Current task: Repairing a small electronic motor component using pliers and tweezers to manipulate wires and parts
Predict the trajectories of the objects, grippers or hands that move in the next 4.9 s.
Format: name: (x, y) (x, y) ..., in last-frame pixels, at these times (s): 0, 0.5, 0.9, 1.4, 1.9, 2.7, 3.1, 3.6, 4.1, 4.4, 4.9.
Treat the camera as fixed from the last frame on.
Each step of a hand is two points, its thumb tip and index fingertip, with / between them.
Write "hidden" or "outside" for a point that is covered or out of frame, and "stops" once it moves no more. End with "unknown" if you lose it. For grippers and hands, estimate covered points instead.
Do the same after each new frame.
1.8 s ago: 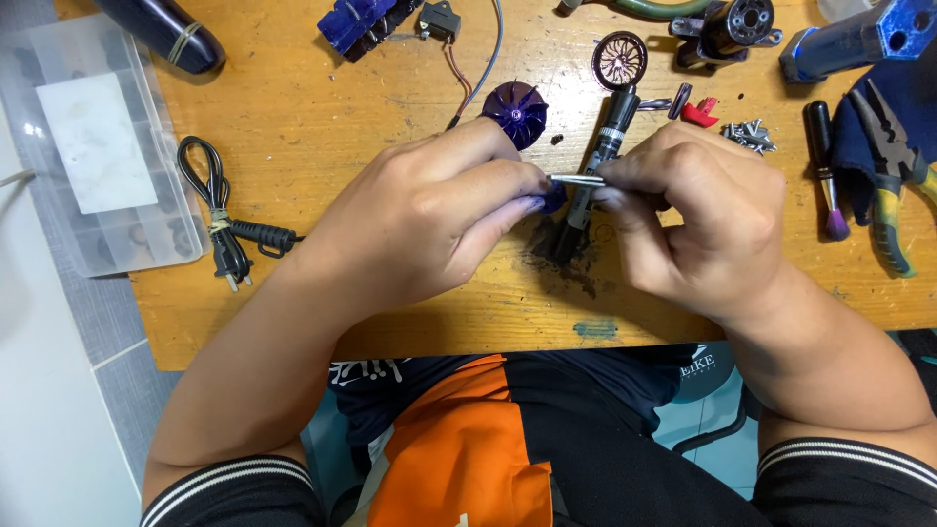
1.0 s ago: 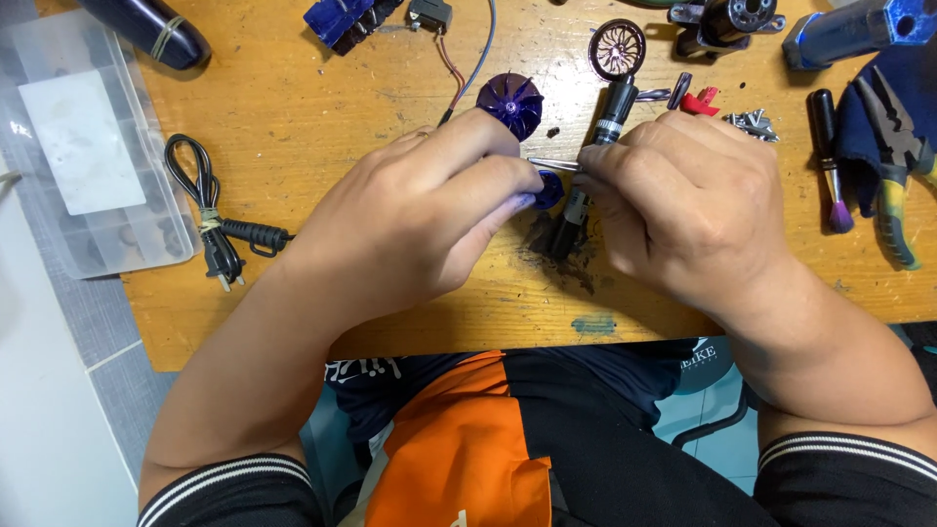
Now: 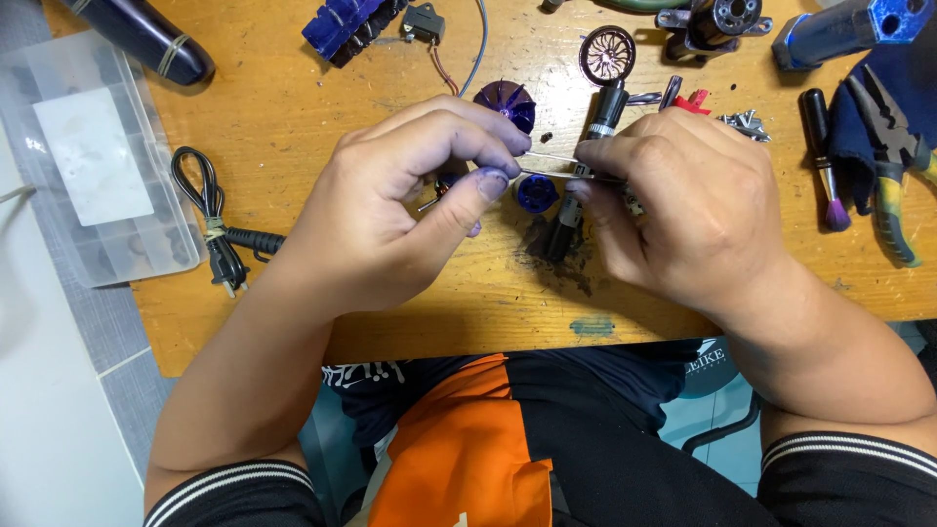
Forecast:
metal tweezers: (568, 167) (567, 167) (564, 163) (564, 160) (555, 207) (580, 163) (560, 166) (542, 215) (585, 162) (565, 161) (553, 226)
small copper-wound motor rotor: (444, 187) (443, 187) (448, 191) (456, 187) (448, 185) (472, 222) hidden hidden hidden hidden hidden
left hand: (497, 177)/(507, 175) (495, 178)/(510, 179) (507, 187)/(524, 183) (513, 193)/(535, 187) (505, 185)/(514, 189) (523, 208)/(539, 193) (497, 191)/(512, 181) (486, 194)/(516, 179) (516, 201)/(539, 183) (502, 177)/(508, 168) (519, 201)/(532, 190)
right hand: (581, 167)/(592, 150) (576, 167)/(590, 152) (577, 170)/(592, 151) (585, 167)/(590, 158) (571, 208)/(574, 200) (597, 171)/(605, 163) (585, 161)/(588, 162) (556, 213)/(559, 208) (604, 165)/(611, 160) (600, 157)/(600, 162) (598, 211)/(566, 205)

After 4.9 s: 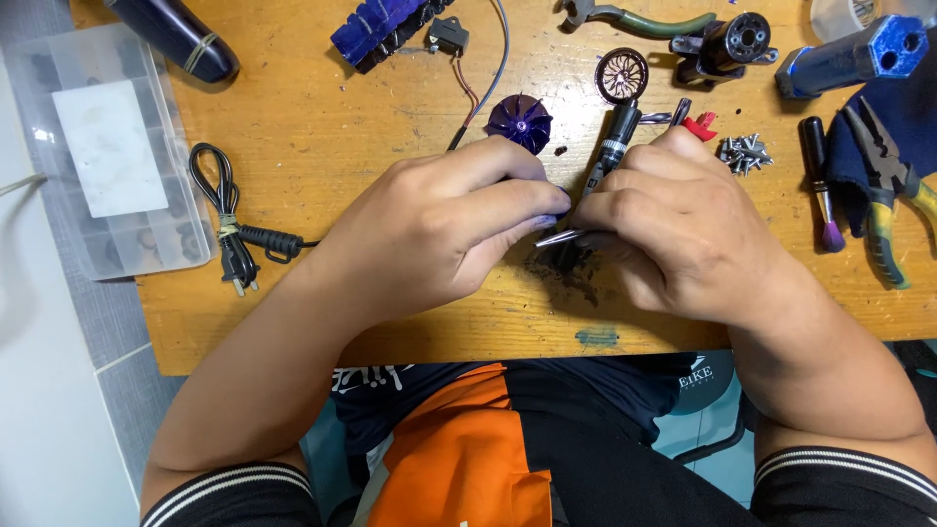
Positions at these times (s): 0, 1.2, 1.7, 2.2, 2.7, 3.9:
metal tweezers: (568, 236) hidden (595, 198) (601, 177) (580, 192) (609, 158)
left hand: (541, 210)/(555, 200) (505, 188)/(533, 175) (511, 164)/(519, 152) (523, 168)/(532, 161) (533, 178)/(540, 173) (544, 210)/(570, 203)
right hand: (612, 223)/(582, 216) (591, 201)/(575, 206) (633, 200)/(618, 188) (613, 184)/(619, 160) (609, 183)/(603, 181) (623, 166)/(629, 174)

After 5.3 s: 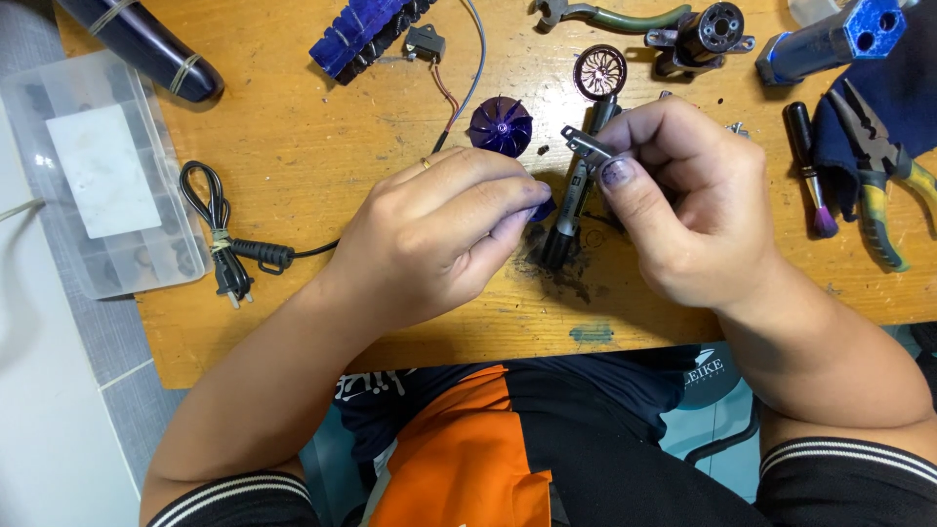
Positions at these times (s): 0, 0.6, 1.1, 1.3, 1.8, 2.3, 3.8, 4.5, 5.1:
metal tweezers: (596, 148) (581, 159) (553, 180) (551, 199) (595, 173) (578, 168) (558, 177) (538, 221) (539, 253)
left hand: (520, 195)/(538, 192) (528, 208)/(545, 204) (521, 217)/(539, 210) (507, 200)/(527, 198) (489, 186)/(514, 188) (511, 213)/(535, 205) (517, 226)/(544, 211) (500, 196)/(532, 190) (518, 206)/(532, 187)
right hand: (604, 163)/(597, 154) (600, 166)/(603, 167) (579, 184)/(581, 180) (574, 206)/(569, 200) (608, 190)/(600, 178) (593, 179)/(584, 170) (590, 186)/(587, 179) (576, 215)/(562, 214) (550, 250)/(548, 245)

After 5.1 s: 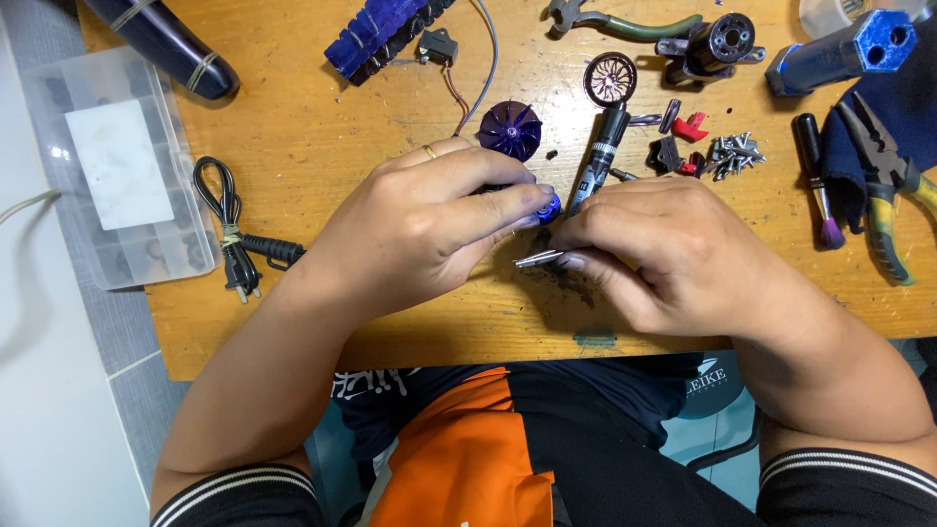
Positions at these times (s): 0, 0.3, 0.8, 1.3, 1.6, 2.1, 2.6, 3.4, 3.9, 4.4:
metal tweezers: (548, 258) (542, 268) (562, 246) (582, 169) (559, 179) (565, 200) (572, 224) (552, 169) (531, 225) (562, 264)
left hand: (528, 210)/(543, 193) (532, 215)/(547, 197) (530, 221)/(552, 201) (525, 201)/(535, 193) (504, 198)/(516, 189) (495, 203)/(503, 203) (495, 203)/(533, 198) (502, 187)/(517, 176) (530, 206)/(542, 197) (517, 219)/(551, 189)
right hand: (559, 256)/(557, 250) (556, 268)/(551, 260) (578, 241)/(568, 240) (604, 179)/(601, 172) (615, 175)/(592, 181) (579, 203)/(567, 215) (592, 217)/(579, 217) (592, 173)/(580, 173) (583, 220)/(566, 228) (578, 259)/(563, 252)

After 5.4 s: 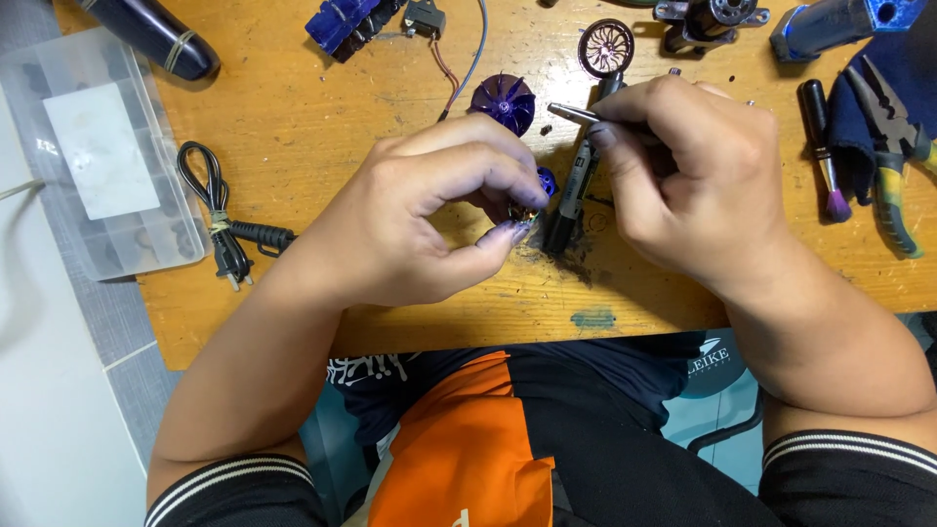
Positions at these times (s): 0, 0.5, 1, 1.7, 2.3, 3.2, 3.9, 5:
metal tweezers: (589, 117) (556, 135) (521, 238) (554, 268) (586, 299) (588, 121) (582, 139) (576, 150)
small copper-wound motor rotor: (520, 212) (522, 221) (504, 191) (511, 178) (519, 199) stops
left hand: (521, 219)/(537, 201) (518, 225)/(537, 207) (508, 205)/(532, 170) (514, 199)/(524, 160) (533, 239)/(526, 181) (541, 217)/(540, 193) (533, 217)/(536, 195) (533, 210)/(536, 186)
right hand: (606, 127)/(604, 122) (590, 146)/(581, 138) (569, 213)/(545, 221) (574, 254)/(559, 254) (606, 286)/(583, 279) (609, 126)/(611, 117) (591, 149)/(599, 132) (585, 162)/(570, 134)

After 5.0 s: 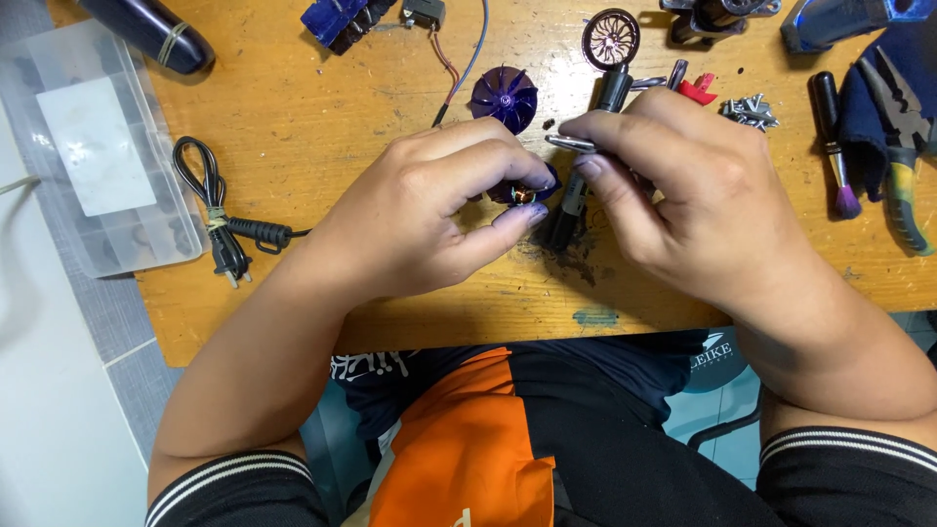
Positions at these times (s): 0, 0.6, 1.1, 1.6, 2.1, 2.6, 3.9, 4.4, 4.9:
metal tweezers: (581, 145) (574, 152) (574, 151) (585, 147) (582, 131) (562, 136) (637, 151) (641, 99) (567, 168)
small copper-wound motor rotor: (521, 195) (519, 184) (518, 166) (528, 158) (522, 144) (526, 145) (539, 180) (530, 149) (529, 155)
left hand: (537, 207)/(540, 182) (533, 194)/(539, 170) (535, 180)/(538, 150) (534, 177)/(547, 127) (519, 170)/(538, 101) (522, 157)/(533, 118) (537, 207)/(545, 151) (517, 162)/(552, 122) (523, 164)/(538, 134)
right hand: (591, 157)/(576, 128) (588, 163)/(567, 126) (589, 159)/(566, 124) (580, 153)/(585, 130) (590, 143)/(597, 123) (584, 134)/(582, 122) (617, 157)/(627, 132) (629, 98)/(636, 81) (587, 181)/(581, 152)

